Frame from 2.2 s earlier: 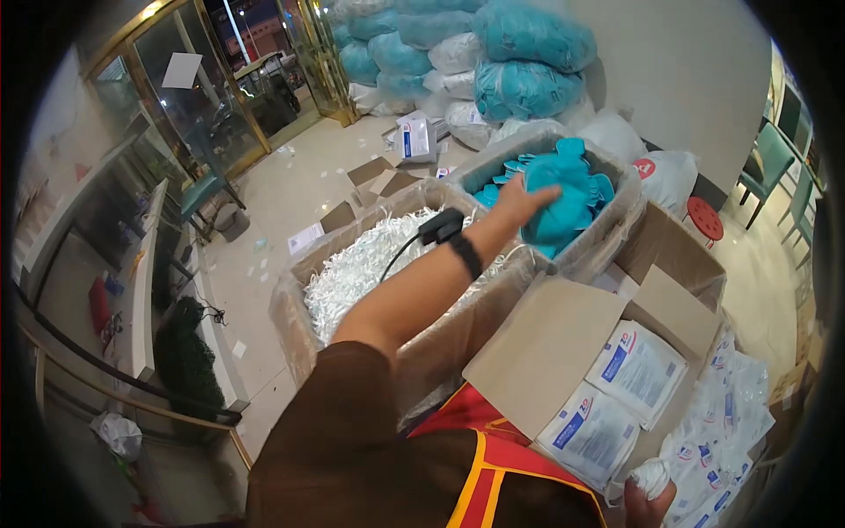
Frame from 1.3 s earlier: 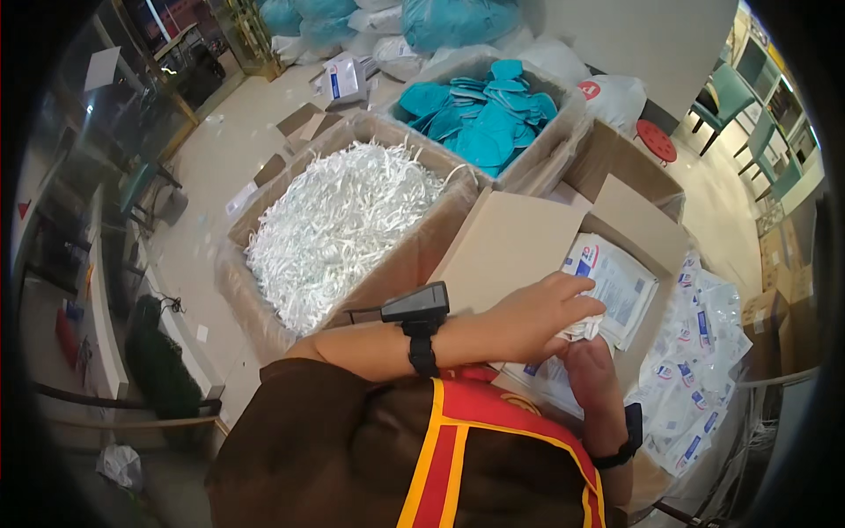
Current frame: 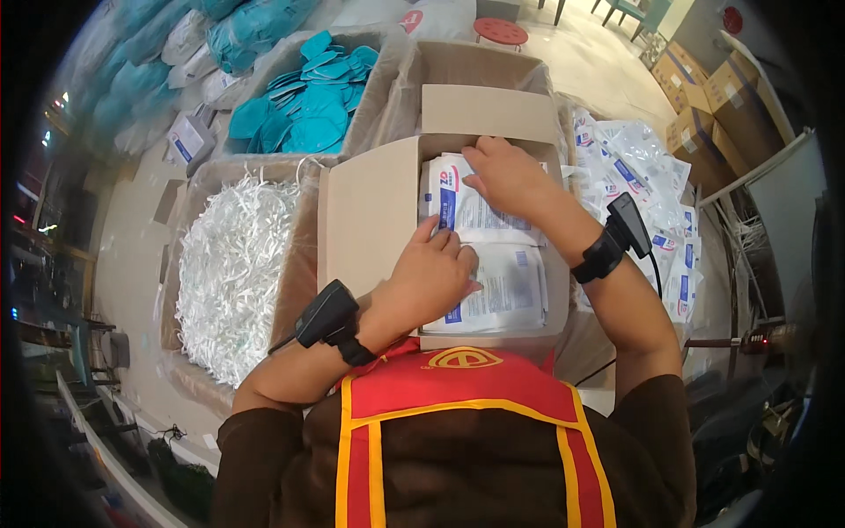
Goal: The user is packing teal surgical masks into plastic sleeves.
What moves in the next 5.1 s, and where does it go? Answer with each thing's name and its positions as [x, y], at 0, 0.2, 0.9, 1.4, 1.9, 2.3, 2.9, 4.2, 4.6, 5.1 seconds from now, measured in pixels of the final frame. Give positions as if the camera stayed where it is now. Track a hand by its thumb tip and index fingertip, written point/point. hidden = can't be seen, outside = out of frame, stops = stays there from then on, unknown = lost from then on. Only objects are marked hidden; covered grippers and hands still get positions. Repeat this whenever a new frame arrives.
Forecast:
white printed mask sleeve: [478, 205] [485, 203] [495, 206] [507, 237] [491, 254] [488, 237] [485, 263] [501, 302] [515, 297] [510, 300]
bunch of teal masks: hidden hidden hidden hidden hidden [483, 264] hidden [467, 285] [465, 285] [433, 279]
left hand: [470, 285]/[462, 259] [471, 286]/[465, 263] [468, 182]/[461, 171] [476, 211]/[469, 209] [465, 208]/[454, 212] [428, 174]/[417, 185] [471, 237]/[461, 231] [459, 298]/[470, 254] [442, 304]/[447, 274] [438, 290]/[439, 267]
right hand: [471, 184]/[470, 158] [472, 184]/[475, 165] [513, 200]/[513, 187] [496, 226]/[512, 213] [481, 237]/[484, 232] [463, 359]/[463, 356] [499, 239]/[498, 230] [510, 279]/[508, 276] [521, 293]/[534, 249] [544, 293]/[550, 271]

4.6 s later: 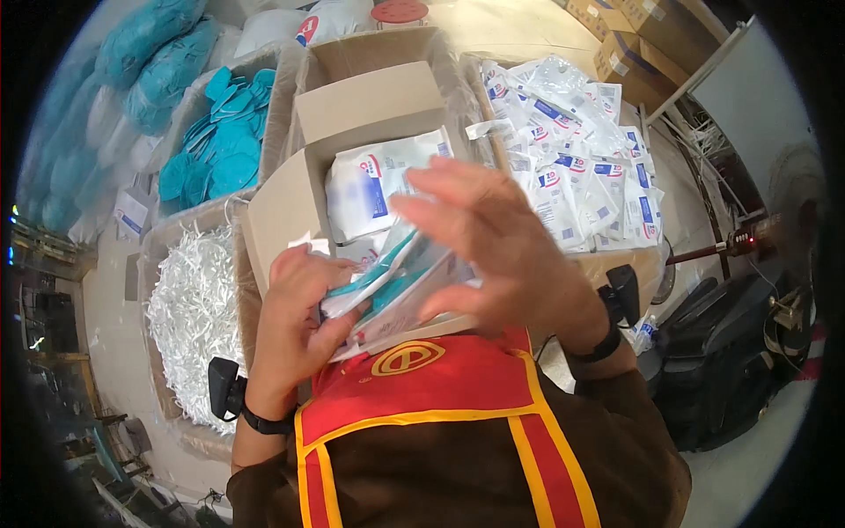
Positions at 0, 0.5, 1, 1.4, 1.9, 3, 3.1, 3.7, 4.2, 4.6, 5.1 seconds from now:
white printed mask sleeve: [409, 288] [416, 290] [585, 154] [557, 148] stops
bunch of teal masks: [376, 284] [344, 286] [283, 193] [335, 179] [363, 199] [335, 232] [345, 232] [309, 265] [206, 337] [226, 353] [263, 335]
left hand: [360, 309]/[353, 278] [353, 295]/[345, 273] [256, 251]/[235, 246] [310, 209]/[289, 202] [304, 221]/[292, 217] [253, 216]/[277, 213] [269, 222]/[288, 222] [252, 217]/[276, 230] [112, 288]/[139, 306] [156, 286]/[170, 305] [203, 246]/[212, 275]
right hand: [429, 277]/[416, 229] [469, 265]/[467, 241] [608, 174]/[602, 173] [598, 148]/[608, 131] [431, 224]/[428, 205] [370, 231]/[366, 212] [375, 223]/[371, 205] [359, 274]/[322, 245] [388, 251]/[375, 214] [401, 252]/[387, 207] [408, 255]/[395, 226]

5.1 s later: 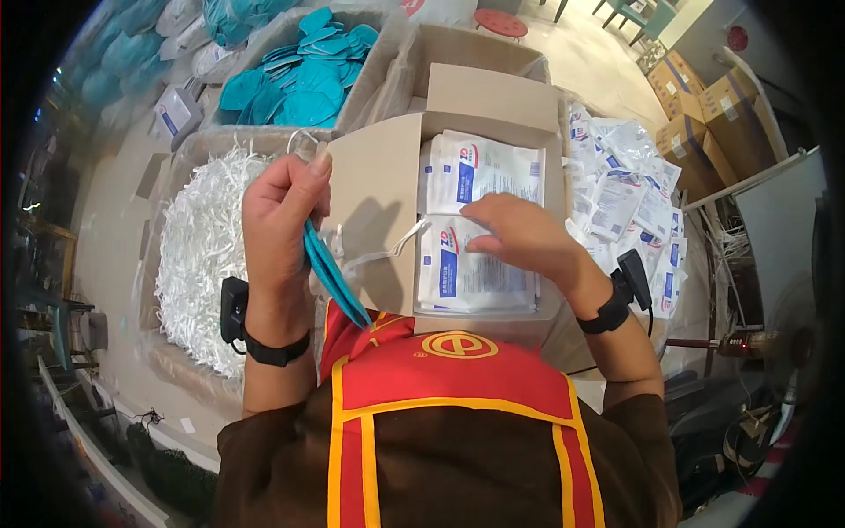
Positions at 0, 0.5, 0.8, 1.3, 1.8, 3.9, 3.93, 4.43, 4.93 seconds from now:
bunch of teal masks: [333, 275] [315, 284] [383, 308] [412, 309] [381, 268] [373, 295] [375, 299] [416, 314] [353, 251]
white printed mask sleeve: [478, 269] [479, 271] [481, 267] [520, 273] [544, 243] [525, 291] [526, 294] [538, 303] [570, 318]
left hand: [303, 159]/[297, 193] [301, 178]/[294, 209] [439, 229]/[428, 225] [469, 223]/[457, 239] [423, 183]/[420, 174] [418, 231]/[414, 216] [423, 239]/[422, 217] [460, 234]/[454, 238] [388, 177]/[383, 159]
right hand: [476, 249]/[472, 218] [472, 251]/[470, 227] [485, 248]/[488, 233] [484, 252]/[486, 249] [537, 275]/[544, 269] [485, 248]/[490, 239] [487, 251]/[491, 243] [491, 260]/[494, 254] [551, 287]/[557, 282]

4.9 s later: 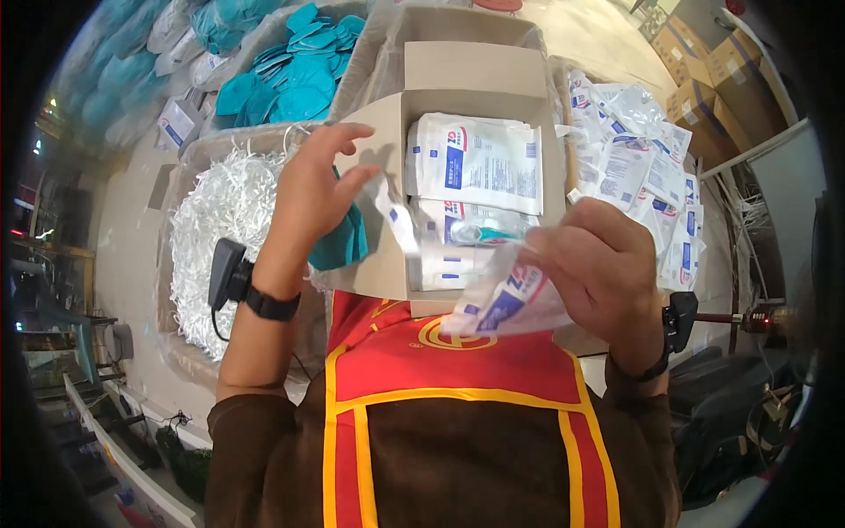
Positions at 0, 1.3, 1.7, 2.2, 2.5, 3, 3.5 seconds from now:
bunch of teal masks: [341, 238] [300, 262] [312, 243] [358, 263] [405, 287] [358, 237] [380, 322]
white printed mask sleeve: [515, 293] [502, 246] [499, 211] [509, 272] [515, 288] [464, 324] [484, 306]
white printed mask sleeve: [475, 161] [475, 161] [456, 142] [437, 206] [454, 244] [482, 244] hidden
left hand: [369, 160]/[362, 143] [291, 182]/[291, 163] [260, 171]/[278, 186] [399, 183]/[391, 184] [436, 211]/[448, 203] [373, 140]/[370, 153] [425, 281]/[463, 248]
right hand: [538, 260]/[544, 254] [476, 181]/[484, 175] [473, 150]/[482, 134] [485, 204]/[492, 191] [485, 217]/[491, 210] [516, 343]/[512, 329] [490, 257]/[490, 252]

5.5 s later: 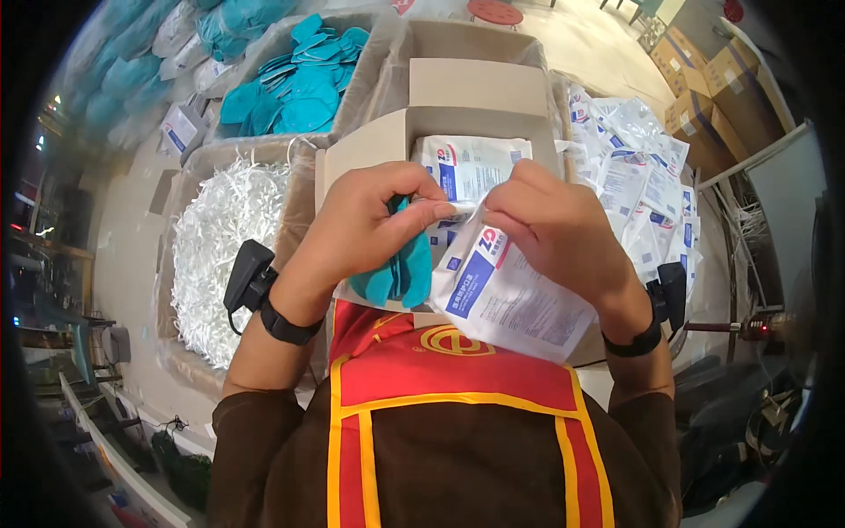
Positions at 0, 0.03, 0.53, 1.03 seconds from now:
bunch of teal masks: [400, 268] [401, 269] [396, 259] [368, 267]
white printed mask sleeve: [515, 293] [516, 295] [464, 331] [509, 303]
left hand: [439, 214]/[436, 204] [441, 215]/[437, 206] [425, 181]/[416, 189] [398, 224]/[401, 192]
right hand: [501, 215]/[504, 213] [504, 214]/[508, 212] [495, 298]/[493, 293] [528, 258]/[528, 249]

